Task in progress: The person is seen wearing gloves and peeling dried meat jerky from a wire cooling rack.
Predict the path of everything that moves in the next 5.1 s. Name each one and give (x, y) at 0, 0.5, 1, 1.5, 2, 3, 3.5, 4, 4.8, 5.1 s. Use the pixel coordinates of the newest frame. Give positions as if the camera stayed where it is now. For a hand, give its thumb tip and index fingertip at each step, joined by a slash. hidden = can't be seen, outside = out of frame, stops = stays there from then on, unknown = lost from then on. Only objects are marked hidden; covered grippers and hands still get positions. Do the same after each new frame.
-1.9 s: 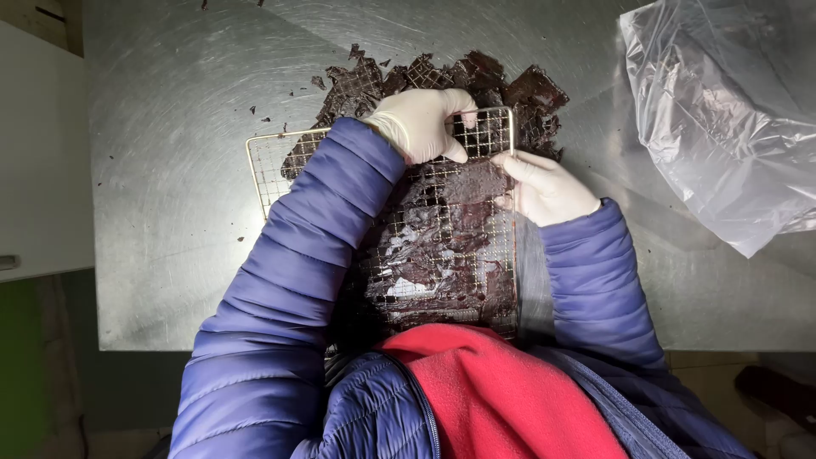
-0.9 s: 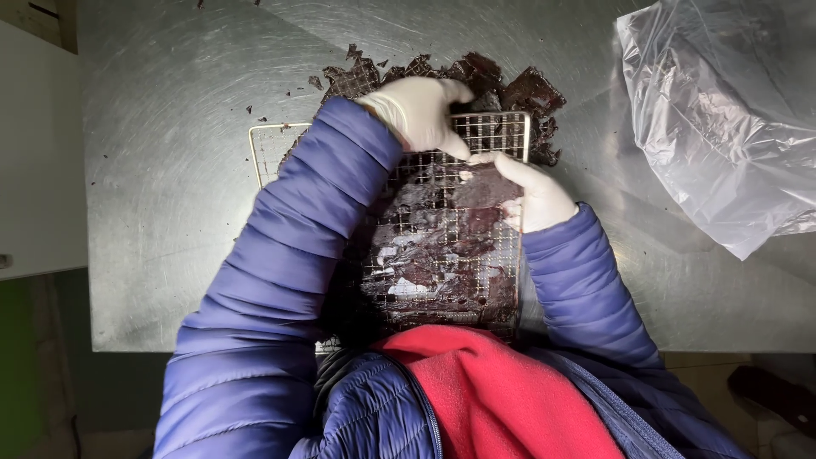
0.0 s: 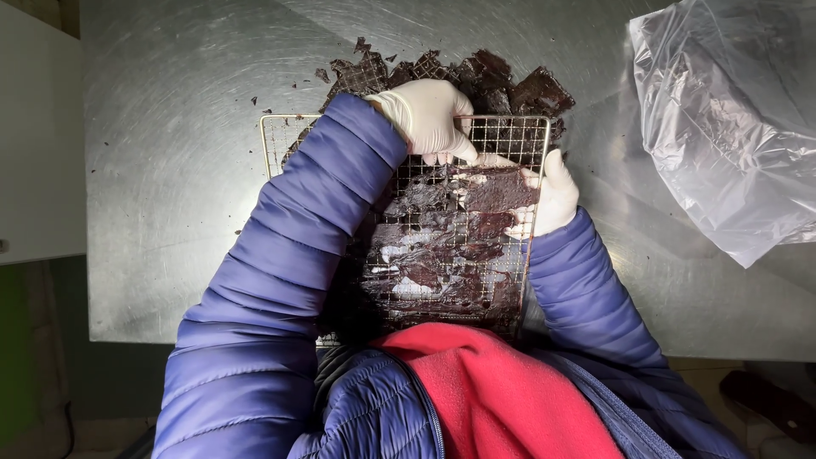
wire cooling rack: (405, 232) (406, 230) (406, 230) (407, 227) (407, 230) (405, 232) (405, 232) (403, 236) (392, 228) (387, 232)
left hand: (476, 162)/(457, 149) (474, 159)/(458, 150) (439, 177)/(439, 145) (446, 172)/(439, 141) (445, 184)/(439, 141) (443, 184)/(437, 144) (443, 184)/(435, 143) (442, 185)/(433, 146) (429, 176)/(419, 140) (421, 175)/(409, 137)
right hand: (536, 158)/(515, 172) (533, 167)/(512, 178) (531, 204)/(513, 208) (529, 212)/(512, 213) (525, 169)/(507, 170) (527, 153)/(503, 159) (554, 160)/(552, 179) (538, 153)/(513, 174) (523, 148)/(501, 164) (513, 159)/(512, 135)

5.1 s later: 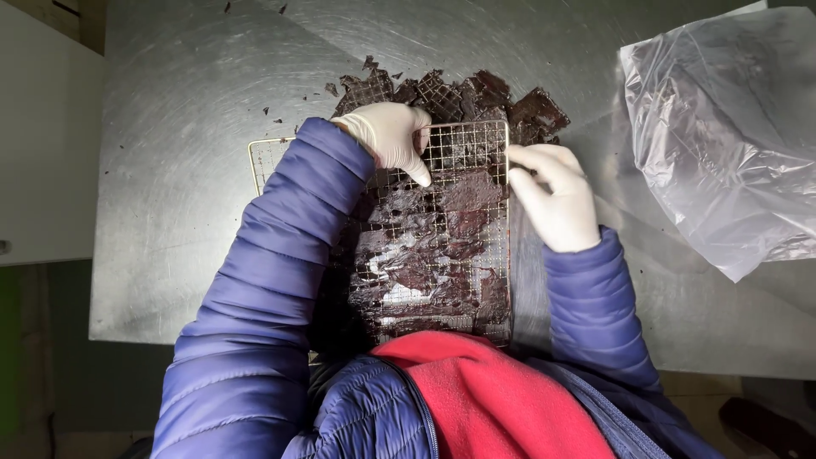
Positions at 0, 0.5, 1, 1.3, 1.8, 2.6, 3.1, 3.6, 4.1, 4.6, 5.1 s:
flat brown jerky piece: (474, 191) (474, 190) (475, 191) (480, 190) (526, 168) hidden hidden hidden hidden hidden hidden
left hand: (424, 188)/(414, 152) (423, 187)/(414, 150) (424, 189)/(415, 152) (424, 189)/(414, 154) (448, 154)/(430, 115) (465, 131)/(439, 136) (466, 147)/(432, 124) (458, 173)/(427, 146) (460, 178)/(429, 150) (474, 228)/(466, 221) (442, 114)/(425, 109)
right hand: (513, 174)/(511, 151) (493, 192)/(498, 183) (496, 195)/(498, 182) (498, 191)/(500, 174) (540, 156)/(541, 136) (499, 171)/(500, 170) (551, 147)/(561, 122) (484, 186)/(470, 185) (503, 188)/(471, 182) (506, 181)/(473, 188) (507, 187)/(474, 187)

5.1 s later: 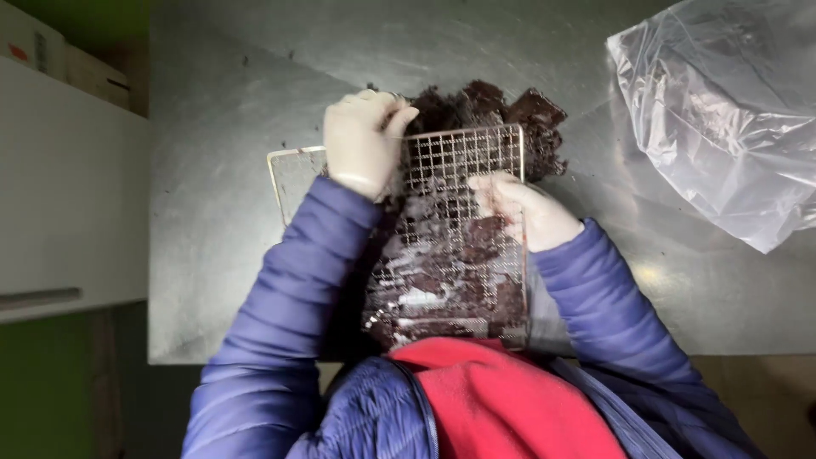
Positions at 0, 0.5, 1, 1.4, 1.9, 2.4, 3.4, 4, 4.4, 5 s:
left hand: (423, 119)/(407, 116) (446, 140)/(411, 129) (473, 212)/(456, 101) (468, 201)/(458, 103) (470, 202)/(460, 106) (471, 208)/(462, 112) (468, 206)/(460, 115) (464, 206)/(455, 114) (462, 204)/(450, 113) (428, 116)/(431, 92)
right hand: (500, 182)/(470, 186) (506, 196)/(494, 191) (506, 193)/(493, 192) (501, 195)/(481, 196) (497, 191)/(472, 198) (500, 195)/(476, 202) (495, 192)/(475, 205) (500, 195)/(486, 207) (512, 187)/(493, 194) (488, 229)/(499, 207)

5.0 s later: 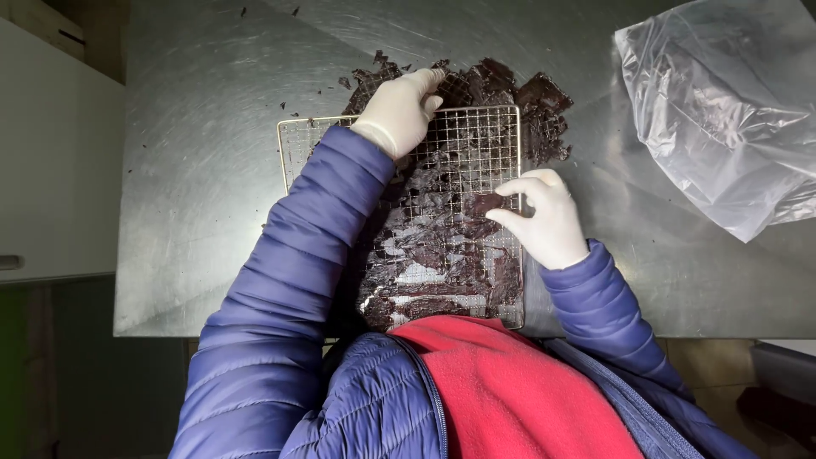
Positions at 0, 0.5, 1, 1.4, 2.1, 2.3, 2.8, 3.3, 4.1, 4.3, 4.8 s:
small dark red jerky piece: (487, 205) (520, 131) hidden hidden hidden hidden hidden hidden hidden hidden hidden
left hand: (437, 97)/(441, 72) (457, 100)/(443, 103) (464, 104)/(440, 104) (471, 169)/(446, 91) (453, 211)/(461, 81) (453, 211)/(460, 82) (455, 211)/(464, 81) (456, 212)/(465, 82) (472, 227)/(473, 219) (483, 197)/(476, 198) (425, 82)/(401, 62)
right hand: (491, 216)/(504, 193) (549, 136)/(551, 128) (550, 105)/(547, 84) (503, 198)/(491, 192) (501, 193)/(488, 198) (500, 193)/(489, 198) (500, 186)/(482, 202) (503, 189)/(484, 200) (513, 173)/(482, 197) stops

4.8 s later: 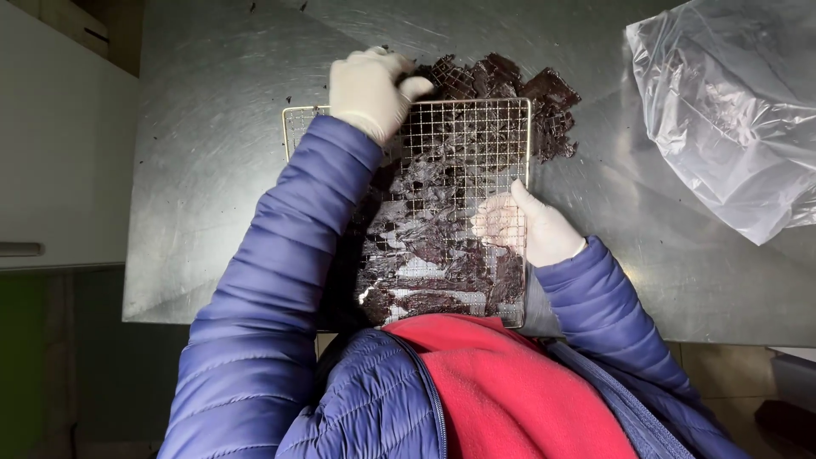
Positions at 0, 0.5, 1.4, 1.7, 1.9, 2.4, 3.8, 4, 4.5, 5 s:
wire cooling rack: (411, 214) (409, 213) (409, 217) (409, 218) (410, 217) (410, 219) (405, 219) (396, 209) (447, 147) (455, 198)
left hand: (431, 84)/(407, 63) (457, 133)/(441, 140) (454, 139)/(444, 140) (457, 138)/(448, 145) (458, 138)/(452, 143) (463, 135)/(450, 147) (475, 128)/(444, 136) (454, 85)/(406, 127) (332, 35)/(351, 87) (334, 131)/(352, 168)
right hand: (518, 183)/(487, 207) (520, 181)/(490, 204) (515, 187)/(487, 207) (515, 187)/(488, 206) (517, 182)/(490, 183) (532, 136)/(536, 145) (514, 127)/(483, 135) (528, 123)/(483, 135) (630, 96)/(565, 74) (574, 95)/(550, 88)

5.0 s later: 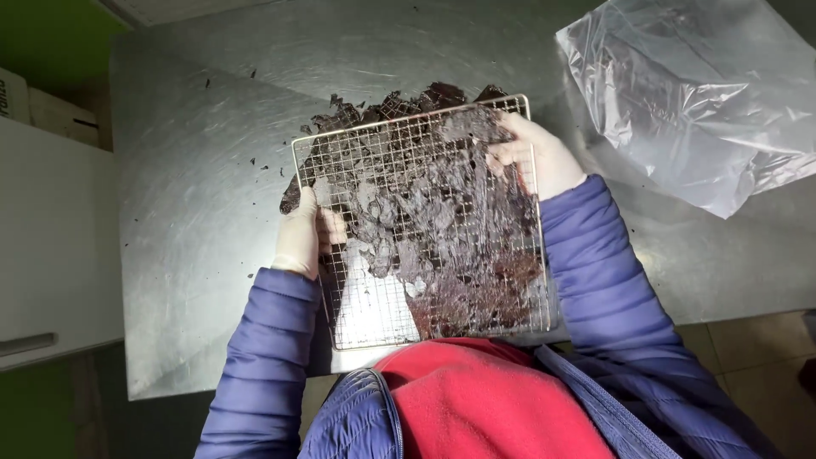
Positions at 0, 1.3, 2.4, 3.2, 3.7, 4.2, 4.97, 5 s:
wire cooling rack: (427, 229) (451, 248) (427, 246) (425, 253) stops
long jerky strip: (292, 194) (122, 187) (283, 155) stops
left hand: (305, 188)/(328, 217) (176, 114)/(151, 98) (478, 111)/(469, 112) (472, 118)/(453, 124) (465, 127)/(462, 141) (459, 130)/(456, 135) stops
right hand: (516, 116)/(495, 112) (531, 135)/(525, 138) (506, 129)/(494, 137) (502, 141)/(493, 143) (501, 128)/(489, 130) stops

